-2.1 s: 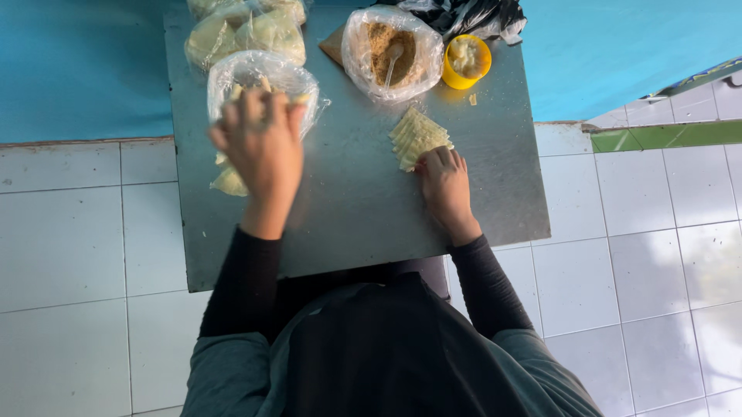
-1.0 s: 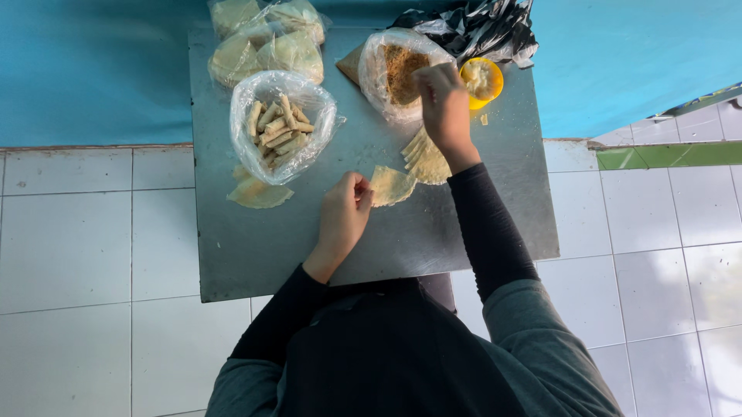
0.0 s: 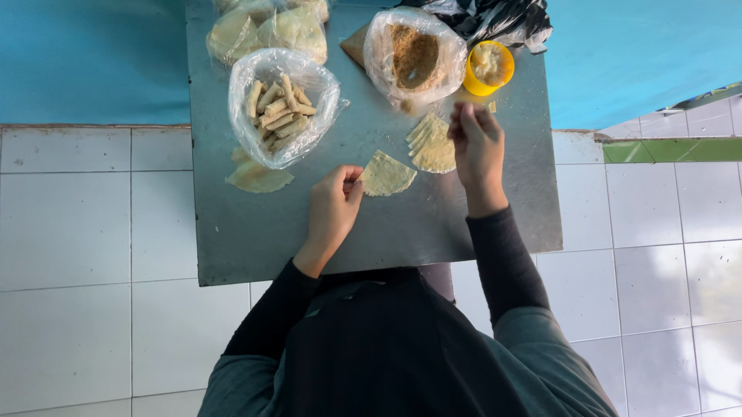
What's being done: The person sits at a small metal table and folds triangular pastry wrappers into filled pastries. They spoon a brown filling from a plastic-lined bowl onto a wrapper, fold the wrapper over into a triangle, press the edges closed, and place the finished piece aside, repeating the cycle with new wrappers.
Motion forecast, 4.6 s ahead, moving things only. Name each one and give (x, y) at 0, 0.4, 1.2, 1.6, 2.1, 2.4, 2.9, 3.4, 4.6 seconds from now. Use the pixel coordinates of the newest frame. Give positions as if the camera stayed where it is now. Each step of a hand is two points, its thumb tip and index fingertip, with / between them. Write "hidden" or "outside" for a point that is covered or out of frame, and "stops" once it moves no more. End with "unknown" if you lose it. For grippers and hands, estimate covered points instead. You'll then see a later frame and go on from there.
clear plastic spoon: (427, 108) (399, 173) hidden hidden (415, 71) stops
triangular pastry wrapper: (386, 175) (385, 175) (387, 173) (391, 173) (390, 174) (388, 175) (384, 170) (384, 171) (380, 155)
left hand: (362, 182)/(359, 170) (361, 177)/(359, 166) (361, 175)/(364, 166) (376, 181)/(375, 175) (381, 197)/(379, 185) (377, 197)/(377, 187) (381, 185)/(376, 181) (378, 182)/(373, 179) (367, 143)/(356, 139)
right hand: (469, 108)/(459, 104) (428, 170)/(421, 167) (470, 152)/(466, 156) (428, 138)/(434, 127) (413, 181)/(417, 173) (404, 182)/(410, 174) (387, 189)/(387, 180) (390, 189)/(394, 176) (388, 146)/(400, 138)

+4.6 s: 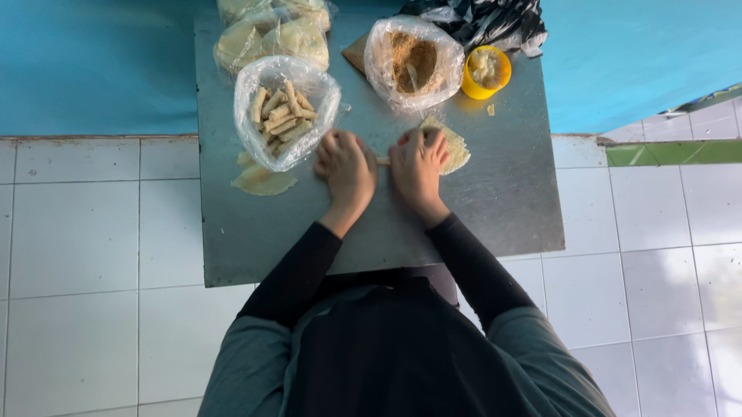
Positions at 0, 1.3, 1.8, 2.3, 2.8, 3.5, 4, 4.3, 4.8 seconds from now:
clear plastic spoon: (413, 76) (413, 76) (413, 76) (413, 76) (413, 76) (414, 80) (427, 81) (436, 80) (399, 180)
triangular pastry wrapper: hidden hidden (440, 154) (451, 164) (444, 173) (400, 185) (385, 189) stops
triangular pastry wrapper: hidden (457, 149) (466, 147) (480, 144) (525, 156) (457, 188) stops
left hand: (369, 148)/(358, 145) (423, 168)/(418, 161) (435, 153)/(429, 144) (445, 159)/(434, 151) (441, 176)/(432, 164) (388, 185)/(387, 172) (366, 193)/(362, 181) stops
right hand: (390, 151)/(402, 142) (459, 166)/(465, 163) (446, 159)/(450, 154) (478, 141)/(470, 139) (517, 150)/(513, 147) (421, 96)/(421, 82) (463, 67)/(447, 74) (482, 75)/(463, 81) (439, 175)/(424, 178)

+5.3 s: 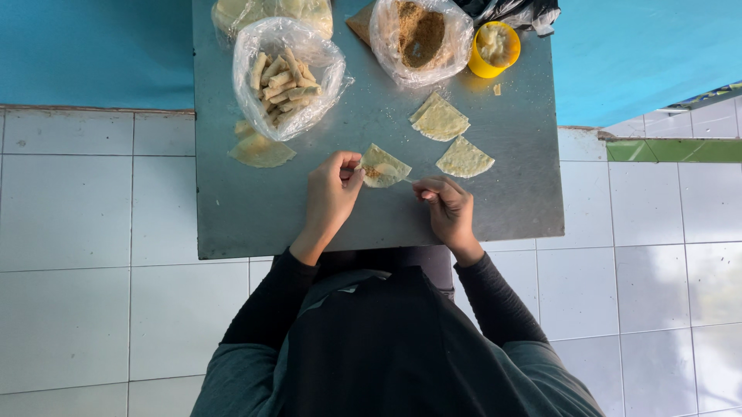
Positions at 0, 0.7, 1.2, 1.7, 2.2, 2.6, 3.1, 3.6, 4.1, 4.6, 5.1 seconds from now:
clear plastic spoon: (395, 175) (421, 45) stops
triangular pastry wrapper: (383, 168) (386, 169) (386, 168) (381, 167) (378, 163) (380, 169) (381, 163) (378, 157) (375, 148) (382, 125) (281, 57)
triangular pastry wrapper: (465, 159) (465, 159) (465, 159) (465, 159) (465, 159) (465, 159) (465, 159) (465, 159) (465, 159) (460, 153) (448, 150)
left hand: (363, 168)/(358, 157) (373, 174)/(369, 170) (373, 181)/(375, 177) (369, 187)/(372, 179) (366, 177)/(370, 170) (373, 167)/(371, 164) (374, 167)/(364, 161) (371, 155)/(362, 154) (365, 134)/(354, 128) (381, 127)/(367, 126) (318, 95)/(313, 89)
right hand: (422, 190)/(417, 184) (422, 117)/(433, 101) (408, 171)/(413, 169) (395, 179)/(402, 163) (379, 192)/(378, 171) (382, 167)/(387, 160) (382, 163)/(391, 156) (380, 156)/(391, 150) (380, 134)/(393, 123) (452, 164)/(456, 160) (435, 161)/(446, 159)

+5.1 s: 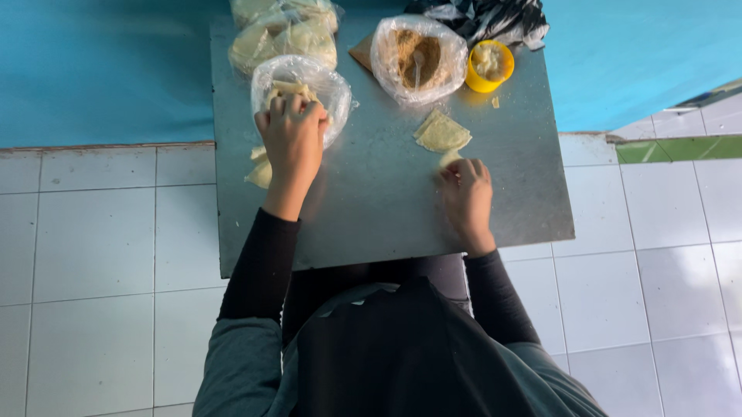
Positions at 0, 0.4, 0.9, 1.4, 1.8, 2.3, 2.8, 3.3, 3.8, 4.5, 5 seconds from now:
clear plastic spoon: (417, 66) (417, 66) (429, 56) (431, 78) (437, 77) (413, 174) (409, 188) (410, 124) (411, 52) stops
triangular pastry wrapper: (450, 161) (398, 175) (403, 177) (399, 180) (396, 180) (397, 181) (395, 180) (398, 180) (400, 181) (399, 183) (391, 179)
left hand: (325, 119)/(320, 114) (375, 177)/(356, 171) (387, 184)/(377, 178) (380, 185)/(374, 180) (377, 186)/(370, 182) (377, 184)/(370, 176) (375, 183)/(368, 176) (375, 182)/(376, 177) (391, 189)/(384, 179) stops
right hand: (440, 173)/(450, 170) (421, 127)/(424, 109) (437, 63)/(437, 59) (462, 65)/(451, 69) (481, 72)/(468, 74) (447, 166)/(438, 168) (431, 192)/(428, 194) (489, 142)/(482, 145) (418, 158)/(427, 142) (422, 184)/(425, 178) (398, 200)/(397, 183)

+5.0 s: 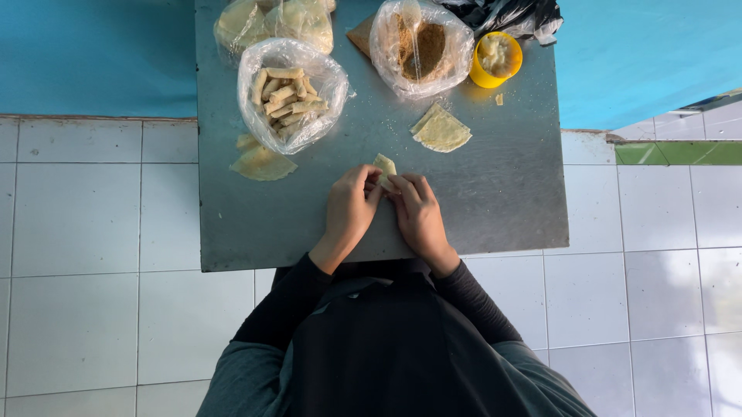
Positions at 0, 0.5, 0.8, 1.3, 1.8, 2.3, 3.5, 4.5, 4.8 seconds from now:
triangular pastry wrapper: hidden hidden hidden hidden hidden hidden (432, 125) (427, 148) (400, 154)
left hand: (382, 184)/(378, 173) (378, 197)/(377, 182) (380, 185)/(373, 180) (379, 182)/(374, 181) (383, 174)/(375, 170) (379, 163)/(373, 159) (292, 75)/(266, 57) (417, 131)/(414, 128) (377, 158)/(379, 152)
right hand: (392, 196)/(391, 179) (391, 198)/(385, 179) (390, 187)/(388, 178) (390, 182)/(392, 173) (388, 171)/(393, 165) (390, 160)/(396, 155) (428, 143)/(431, 137) (466, 113)/(475, 102) (406, 66)/(420, 53)

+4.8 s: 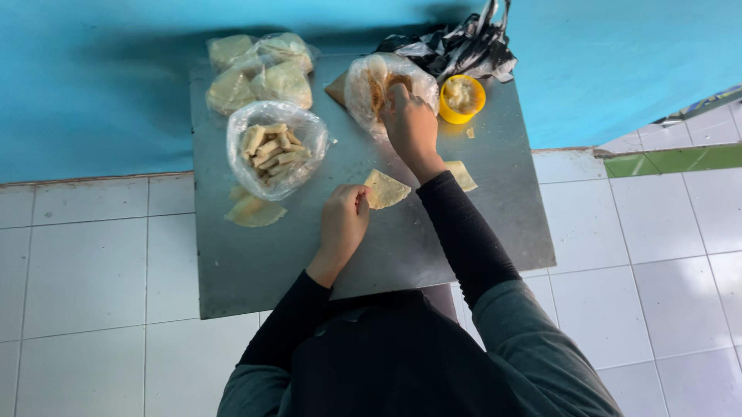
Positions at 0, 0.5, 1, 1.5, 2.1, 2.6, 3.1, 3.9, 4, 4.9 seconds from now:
clear plastic spoon: (393, 92) (407, 98) (405, 114) (401, 143) (381, 199) (408, 192) (394, 102) stops
triangular pastry wrapper: (385, 190) (380, 192) (379, 192) (377, 193) (377, 193) (377, 195) (380, 194) (370, 191) stops
right hand: (383, 111)/(394, 98) (427, 104)/(426, 96) (425, 117)/(422, 113) (435, 151)/(425, 147) (411, 211)/(397, 198) (435, 201)/(428, 194) (401, 176)/(406, 165) (378, 216)/(371, 197) (378, 215)/(371, 198) (378, 193)/(379, 188)

